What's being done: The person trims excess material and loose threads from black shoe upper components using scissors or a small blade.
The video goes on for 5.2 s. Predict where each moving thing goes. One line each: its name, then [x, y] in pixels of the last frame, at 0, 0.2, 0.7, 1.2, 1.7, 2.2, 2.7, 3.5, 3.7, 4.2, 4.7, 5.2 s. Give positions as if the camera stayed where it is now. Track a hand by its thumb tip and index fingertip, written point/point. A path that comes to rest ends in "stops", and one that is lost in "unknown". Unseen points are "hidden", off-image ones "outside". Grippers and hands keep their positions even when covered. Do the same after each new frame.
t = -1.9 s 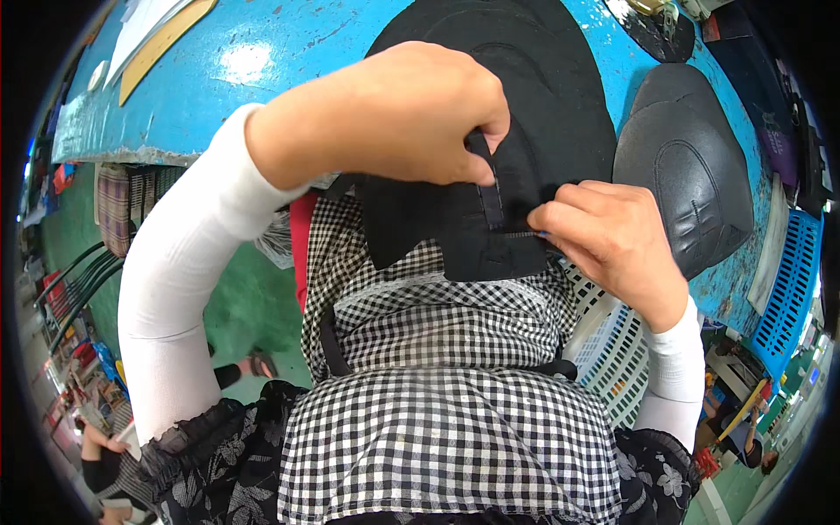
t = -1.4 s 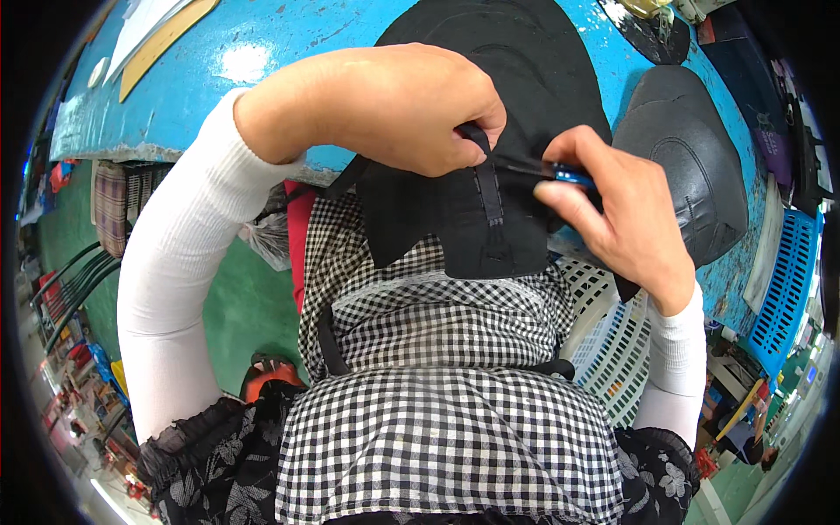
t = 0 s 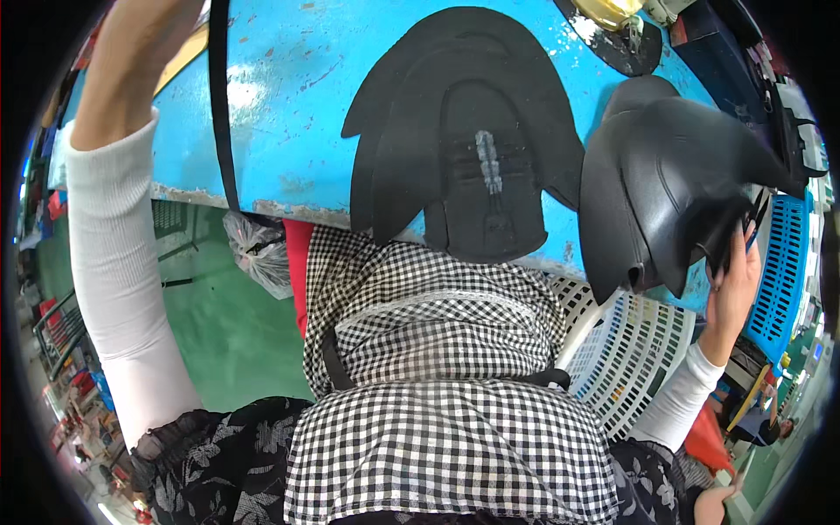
blue thread snips: [755, 223] [783, 278] [556, 111] [585, 111] [506, 26] [459, 23] [500, 76] [515, 65] [480, 24] [582, 40] [578, 172] [530, 211]
black tape strip: hidden [281, 98] [365, 127] [356, 131] [218, 151] [379, 250] [385, 243] [397, 240] [343, 219] [246, 189] [466, 157] [469, 164]
black shoe upper: [669, 190] [663, 203] [687, 190] [695, 176] stops
black shoe upper: [475, 138] [475, 138] [475, 138] [475, 138] [472, 127] [461, 173] [459, 171] [468, 163] [461, 139] [469, 178] stops
right hand: [734, 228]/[733, 209] [763, 246]/[757, 222] [573, 120]/[572, 84] [580, 127]/[579, 88] [494, 36]/[491, 12] [464, 37]/[462, 34] [489, 87]/[509, 81] [486, 78]/[509, 84] [471, 33]/[493, 35] [543, 49]/[533, 44] [564, 178]/[569, 168] [540, 214]/[543, 198]

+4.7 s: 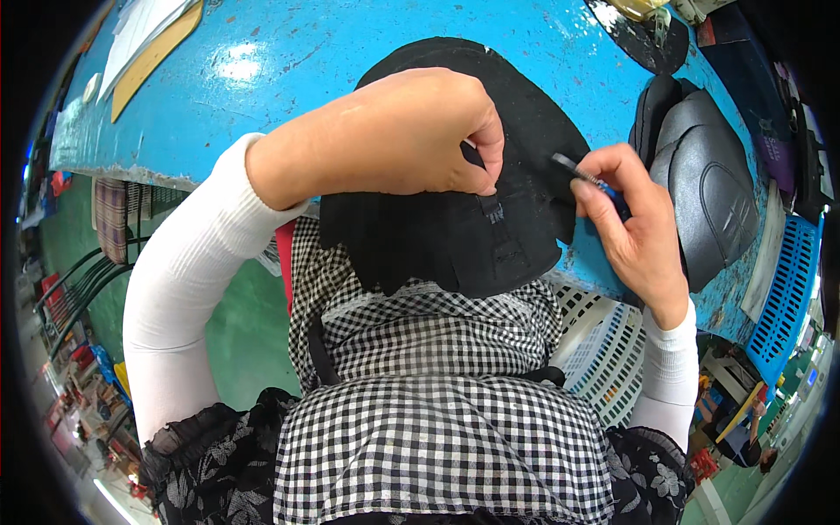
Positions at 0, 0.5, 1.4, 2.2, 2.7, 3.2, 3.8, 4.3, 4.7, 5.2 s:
blue thread snips: [591, 180] [536, 217] [502, 146] [504, 153] [428, 237] [669, 171] [663, 201] [581, 167] [580, 165] [523, 196]
black tape strip: [472, 155] [475, 163] [311, 188] [317, 190] [327, 183] [165, 109] [182, 87] [331, 193] [328, 203] [463, 142]
black shoe upper: [492, 197] [492, 197] [492, 197] [492, 197] [492, 197] [615, 114] [707, 199] stops
left hand: [475, 184]/[468, 172] [475, 182]/[470, 168] [454, 137]/[447, 125] [449, 143]/[451, 130] [434, 135]/[435, 123] unknown
right hand: [574, 186]/[581, 175] [546, 220]/[550, 205] [507, 157]/[535, 134] [512, 166]/[543, 145] [464, 239]/[463, 197] [644, 171]/[635, 162] [654, 204]/[641, 172] [565, 176]/[575, 158] [566, 176]/[574, 160] [532, 204]/[543, 189]

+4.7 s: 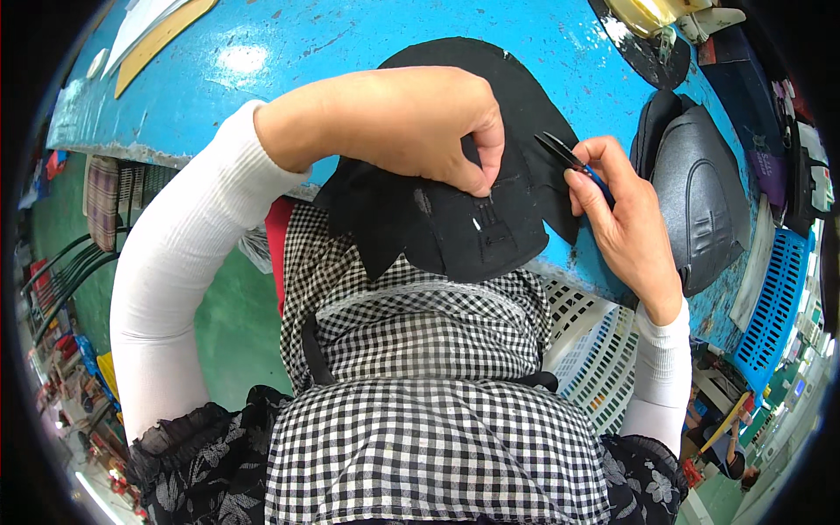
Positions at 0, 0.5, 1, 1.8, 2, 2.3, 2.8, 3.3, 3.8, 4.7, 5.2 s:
blue thread snips: [580, 167] [525, 194] [516, 153] [449, 220] [437, 236] [680, 158] [762, 234] [514, 206] [521, 166] [441, 180] [457, 195]
black tape strip: [328, 190] [468, 138] [339, 176] [311, 139] [248, 109] [242, 130] [305, 154] [315, 160] [324, 156] [319, 152] [252, 81]
black shoe upper: [470, 190] [470, 190] [470, 190] [470, 190] [470, 190] [556, 109] [686, 201] stops
left hand: [474, 191]/[468, 182] [466, 150]/[459, 124] [456, 133]/[451, 113] [489, 27]/[488, 31] outside [435, 20]/[435, 20] [458, 174]/[453, 163] [463, 146]/[463, 116] [463, 123]/[459, 110] [477, 101]/[468, 92] unknown
right hand: [566, 177]/[574, 162] [534, 202]/[546, 187] [520, 164]/[526, 144] [486, 231]/[480, 193] [475, 238]/[471, 201] [637, 161]/[624, 143] [742, 244]/[744, 223] [525, 211]/[534, 197] [523, 176]/[532, 157] [479, 202]/[464, 154] [477, 228]/[464, 149]

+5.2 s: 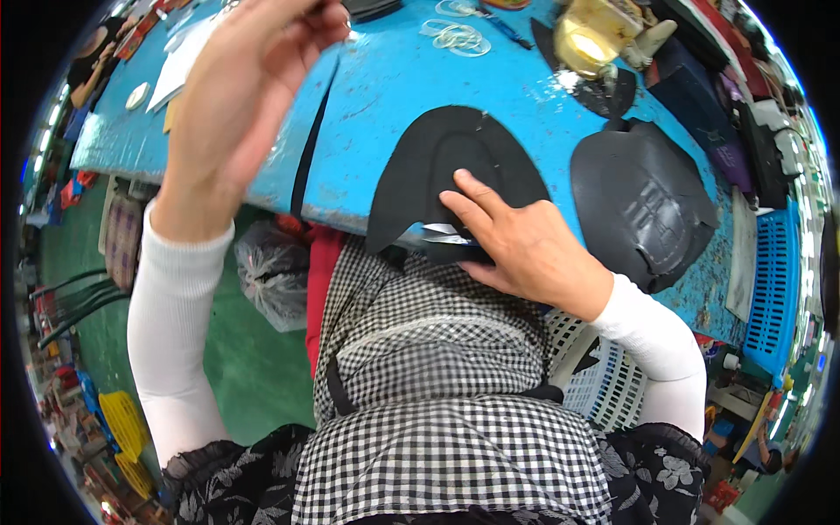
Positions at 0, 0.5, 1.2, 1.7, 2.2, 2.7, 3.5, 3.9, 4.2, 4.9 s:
blue thread snips: [454, 236] [666, 220] [711, 175] [650, 182] [643, 168] [650, 173] [597, 230] [544, 198] hidden hidden
black shoe upper: [457, 177] [610, 208] [585, 222] [540, 250] [522, 250] hidden hidden hidden hidden hidden
stack of black shoe uppers: hidden hidden [614, 215] [572, 221] [556, 221] [540, 212] [518, 253] [498, 260] [443, 174] [476, 214]
left hand: outside [522, 374]/[547, 356] [535, 292]/[599, 250] [490, 240]/[517, 157] [483, 227]/[499, 172] [506, 143]/[505, 130] [482, 260]/[491, 166] [453, 280]/[459, 248] [369, 170]/[414, 141] [380, 260]/[409, 204]
right hand: [473, 263]/[456, 198] [648, 221]/[649, 189] [691, 173]/[682, 198] [636, 194]/[626, 191] [627, 174]/[617, 166] [627, 179]/[608, 158] [578, 237]/[551, 204] [551, 174]/[541, 158] [549, 165]/[564, 119] [639, 237]/[574, 196]

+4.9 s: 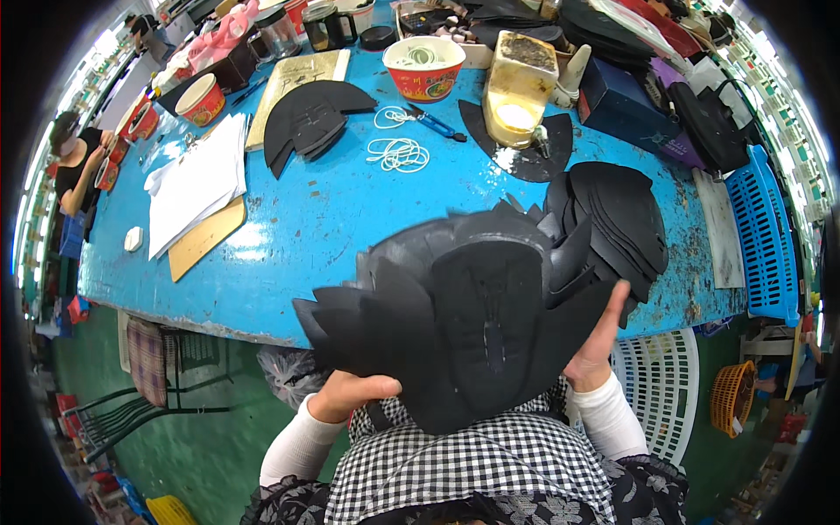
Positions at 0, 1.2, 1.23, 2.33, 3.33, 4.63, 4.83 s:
stack of black shoe uppers: [459, 315] [462, 298] [462, 299] [470, 295] [470, 302] [470, 307] [436, 312]
left hand: [394, 375]/[406, 318] [393, 337]/[404, 283] [392, 339]/[408, 285] [410, 294]/[412, 235] [419, 298]/[411, 229] [414, 336]/[421, 296] [347, 349]/[385, 298]
right hand: [603, 285]/[542, 263] [561, 294]/[532, 227] [565, 292]/[530, 223] [560, 278]/[539, 214] [580, 306]/[544, 210] [581, 271]/[533, 245] [531, 322]/[503, 275]

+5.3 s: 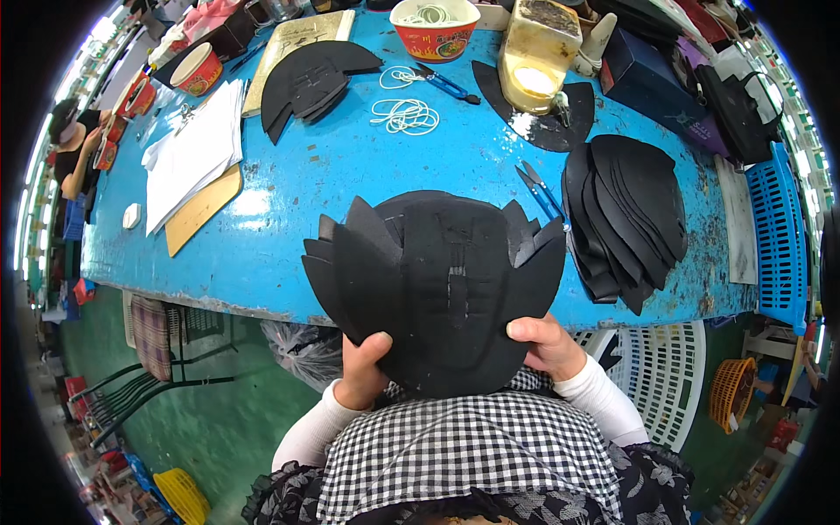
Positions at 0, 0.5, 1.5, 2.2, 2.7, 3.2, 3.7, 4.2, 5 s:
blue thread snips: [542, 194] [542, 194] [542, 194] [542, 194] [542, 194] [549, 195] [451, 200] stops
stack of black shoe uppers: [440, 291] [445, 294] [465, 303] [463, 300] [460, 294] [368, 245] [290, 224] stops
stack of black shoe uppers: [625, 217] [625, 217] [625, 217] [625, 217] [625, 217] [625, 217] [625, 217] [608, 226] [601, 262]
left hand: [372, 345]/[381, 286] [366, 380]/[387, 284] [387, 349]/[409, 271] [397, 325]/[394, 285] [375, 303]/[388, 257] [306, 255]/[304, 212] [228, 229]/[198, 199] [491, 299]/[534, 288] [557, 300]/[591, 311]
right hand: [508, 330]/[471, 296] [507, 332]/[486, 295] [556, 285]/[540, 232] [561, 245]/[541, 224] [570, 305]/[523, 235] [527, 212]/[531, 185] [472, 181]/[468, 164] [617, 151]/[620, 154] [591, 183]/[598, 186]

